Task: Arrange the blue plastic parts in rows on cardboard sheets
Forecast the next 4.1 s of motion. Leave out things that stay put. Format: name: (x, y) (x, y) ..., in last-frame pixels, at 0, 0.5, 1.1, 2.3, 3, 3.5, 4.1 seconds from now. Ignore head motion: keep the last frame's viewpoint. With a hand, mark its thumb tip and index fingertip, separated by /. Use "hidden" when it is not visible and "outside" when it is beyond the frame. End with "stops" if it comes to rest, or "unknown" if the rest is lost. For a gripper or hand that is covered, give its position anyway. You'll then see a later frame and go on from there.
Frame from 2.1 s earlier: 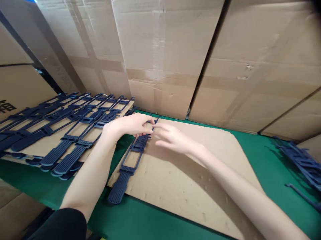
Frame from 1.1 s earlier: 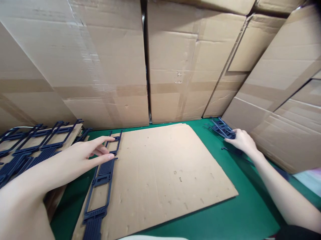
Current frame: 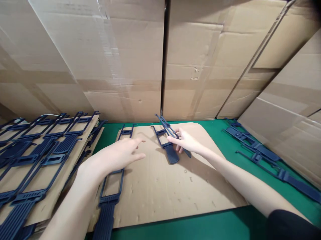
short blue plastic frame with paddle: (166, 143) (163, 144) (155, 143) (146, 141) stops
long blue plastic frame with paddle: (174, 135) (185, 133) (182, 136) (182, 137) (182, 138) (181, 138) (164, 158)
left hand: (145, 155)/(145, 144) (168, 178)/(178, 155) (157, 165)/(160, 157) (145, 160)/(151, 150) (116, 153)/(114, 149) (115, 154)/(115, 150) (145, 133)/(143, 140)
right hand: (168, 138)/(173, 136) (183, 127)/(179, 133) (178, 133)/(176, 137) (178, 134)/(176, 138) (178, 135)/(176, 138) (176, 137)/(176, 140) (168, 163)/(165, 154)

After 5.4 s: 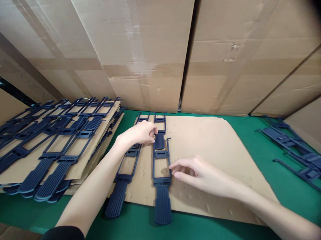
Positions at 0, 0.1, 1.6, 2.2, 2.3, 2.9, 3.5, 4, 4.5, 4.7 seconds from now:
long blue plastic frame with paddle: (161, 175) (162, 175) (157, 172) (152, 170) (151, 169) stops
short blue plastic frame with paddle: hidden hidden hidden hidden hidden hidden (294, 147) (294, 149) (279, 143) (285, 129)
long blue plastic frame with paddle: hidden hidden hidden hidden hidden hidden outside outside (312, 169) (315, 147)
left hand: (152, 141)/(155, 137) (151, 141)/(154, 138) (140, 144)/(151, 125) (140, 144)/(147, 127) (139, 144)/(147, 127) (140, 143)/(149, 124) (151, 145)/(159, 124) (153, 144)/(160, 125) (152, 145)/(159, 127) (154, 142)/(161, 123)
right hand: (177, 172)/(169, 172) (176, 173)/(169, 173) (152, 156)/(156, 135) (146, 153)/(154, 135) (146, 153)/(154, 134) (145, 151)/(152, 134) (291, 161)/(306, 155) (287, 167)/(297, 163) (287, 157)/(287, 159) (305, 142)/(306, 141)

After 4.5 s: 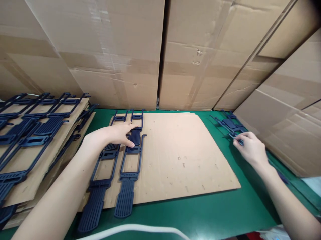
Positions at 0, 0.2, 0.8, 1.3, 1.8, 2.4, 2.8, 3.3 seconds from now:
short blue plastic frame with paddle: (231, 130) (233, 119) (166, 125) (160, 102) (168, 143) (161, 141) (164, 143) (168, 147)
long blue plastic frame with paddle: (248, 145) (248, 129) (187, 130) (221, 116) (215, 158) (203, 167) (199, 160) (202, 171)
left hand: (132, 144)/(138, 125) (134, 141)/(140, 121) (156, 130)/(162, 122) (143, 108)/(145, 105) (152, 133)/(159, 135) (142, 120)/(148, 121) (140, 118)/(143, 119) (144, 123)/(145, 124)
right hand: (235, 139)/(235, 141) (244, 126)/(244, 126) (186, 126)/(181, 125) (232, 104)/(224, 102) (190, 147)/(186, 146) (180, 161)/(174, 160) (181, 160)/(177, 158) (188, 175)/(189, 174)

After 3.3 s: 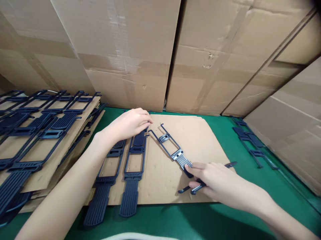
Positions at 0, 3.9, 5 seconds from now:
short blue plastic frame with paddle: (174, 150) (165, 130) (160, 128)
long blue plastic frame with paddle: (208, 177) (194, 153) (168, 150)
right hand: (193, 180)/(193, 180) (165, 144)/(164, 129) (171, 122)/(167, 121)

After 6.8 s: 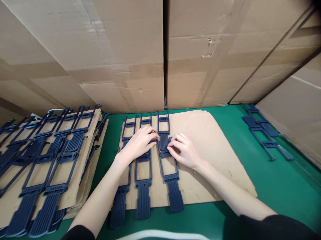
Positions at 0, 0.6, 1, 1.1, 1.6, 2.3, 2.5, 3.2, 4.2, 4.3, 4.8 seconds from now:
right hand: (170, 147)/(169, 148) (170, 147)/(169, 149) (170, 148)/(166, 145) (169, 148)/(166, 145) (168, 149)/(165, 145) (167, 152)/(166, 149) (167, 156)/(165, 152) (167, 157)/(164, 152) (166, 157)/(162, 148) stops

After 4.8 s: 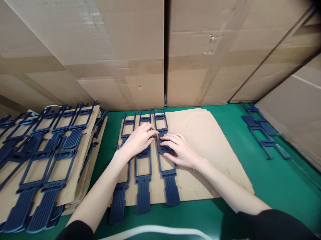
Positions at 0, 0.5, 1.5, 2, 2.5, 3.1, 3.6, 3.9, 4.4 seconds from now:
pair of blue plastic frames: (262, 129) (262, 129) (265, 128) (261, 130) (258, 132) (252, 132) (251, 133) (250, 128) (223, 127)
left hand: (154, 137)/(158, 134) (155, 137)/(158, 136) (159, 154)/(164, 143) (158, 154)/(164, 143) (159, 154)/(165, 143) (159, 154)/(165, 143) (159, 154)/(165, 143) (159, 154)/(165, 143) (172, 150)/(168, 119)
right hand: (166, 154)/(161, 146) (164, 155)/(160, 144) (246, 128)/(261, 125) (246, 127)/(259, 122) (243, 127)/(252, 125) (235, 126)/(243, 122) (234, 129)/(241, 124) (232, 126)/(239, 119) (214, 135)/(216, 120)

